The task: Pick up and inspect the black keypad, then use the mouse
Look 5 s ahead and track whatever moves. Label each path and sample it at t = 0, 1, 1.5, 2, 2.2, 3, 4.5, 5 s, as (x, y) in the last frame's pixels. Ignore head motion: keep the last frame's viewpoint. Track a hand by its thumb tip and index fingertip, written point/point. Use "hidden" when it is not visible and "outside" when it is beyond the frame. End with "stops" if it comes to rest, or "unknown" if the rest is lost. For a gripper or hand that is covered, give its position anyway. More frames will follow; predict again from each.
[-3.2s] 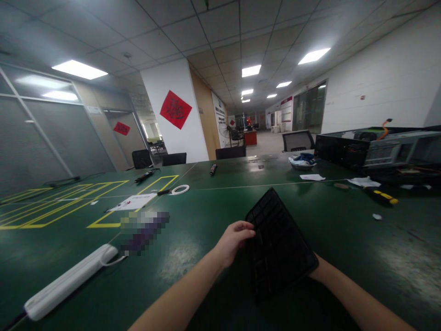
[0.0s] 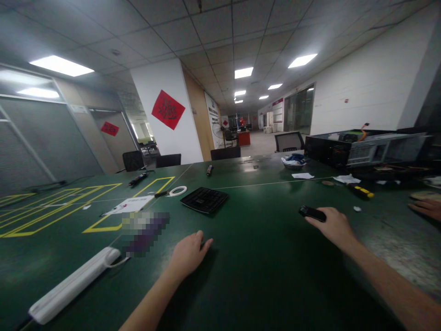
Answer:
black keypad-like grid tray: (205, 200) (208, 198) (264, 217) (277, 234) stops
small black mouse-like device: (313, 214) (275, 226) hidden hidden hidden hidden hidden hidden
left hand: (210, 240)/(205, 244) (205, 201)/(201, 203) (255, 222)/(252, 215) (254, 225)/(252, 220) (241, 224)/(242, 219) (261, 228)/(257, 229) (257, 230)/(258, 231) (261, 233)/(258, 221)
right hand: (309, 217)/(314, 213) (273, 232)/(274, 223) (274, 233)/(271, 222) (278, 229)/(274, 230) (279, 229)/(276, 231) (278, 229)/(271, 233) (281, 225)/(278, 233) (278, 230)/(273, 234)

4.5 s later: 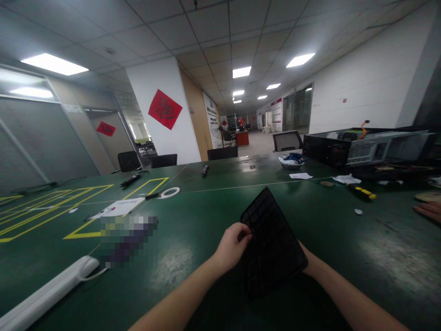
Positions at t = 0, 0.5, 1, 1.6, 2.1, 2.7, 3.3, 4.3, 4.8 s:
black keypad-like grid tray: (271, 243) (272, 242) (257, 227) (197, 202) (195, 204) (195, 204) (195, 204) (195, 204) (199, 202)
small black mouse-like device: hidden hidden hidden (264, 241) (264, 241) (324, 212) (348, 221) hidden hidden
left hand: (250, 237)/(251, 238) (254, 241)/(251, 227) (243, 227)/(236, 220) (198, 201)/(189, 204) (218, 250)/(220, 244) (216, 253)/(213, 260) (225, 279)/(219, 293) unknown
right hand: (275, 233)/(272, 242) (271, 239)/(266, 243) (264, 251)/(261, 235) (263, 251)/(263, 238) (263, 252)/(262, 238) (320, 217)/(327, 211) (357, 215)/(365, 212) unknown

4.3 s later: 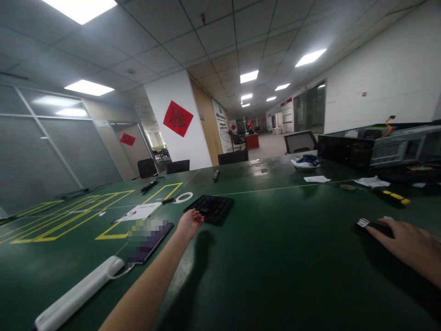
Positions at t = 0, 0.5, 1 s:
black keypad-like grid tray: (210, 209) (212, 206) (223, 204)

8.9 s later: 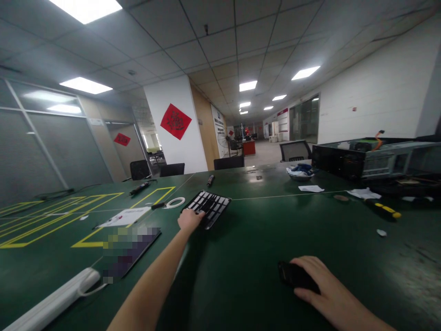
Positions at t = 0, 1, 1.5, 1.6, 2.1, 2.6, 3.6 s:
black keypad-like grid tray: (207, 209) (199, 215) (199, 215) (199, 215) (199, 215) (199, 215) (214, 212)
small black mouse-like device: (297, 277) (322, 246) (379, 244) (377, 243) (369, 240) (305, 270) (304, 271)
left hand: (204, 213)/(197, 217) (224, 249)/(222, 245) (222, 248)/(220, 246) (220, 247)/(220, 246) (219, 247)/(218, 245) (211, 242)/(212, 246) (210, 216)/(206, 216)
right hand: (298, 289)/(290, 268) (321, 253)/(318, 236) (371, 242)/(385, 240) unknown

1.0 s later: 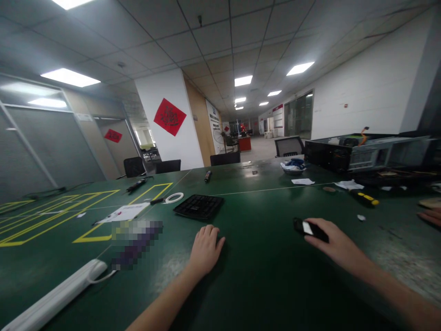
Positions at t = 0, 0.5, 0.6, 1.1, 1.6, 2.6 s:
black keypad-like grid tray: (199, 207) (199, 207) (199, 207) (199, 207) (199, 207) (212, 205)
small black mouse-like device: (310, 230) (358, 227) (357, 227) (350, 224) (295, 251) (294, 251)
left hand: (223, 237)/(221, 234) (221, 237)/(220, 235) (219, 236)/(219, 235) (219, 236)/(217, 234) (211, 232)/(212, 236) (209, 209)/(204, 210)
right hand: (309, 236)/(306, 222) (351, 225)/(363, 223) unknown

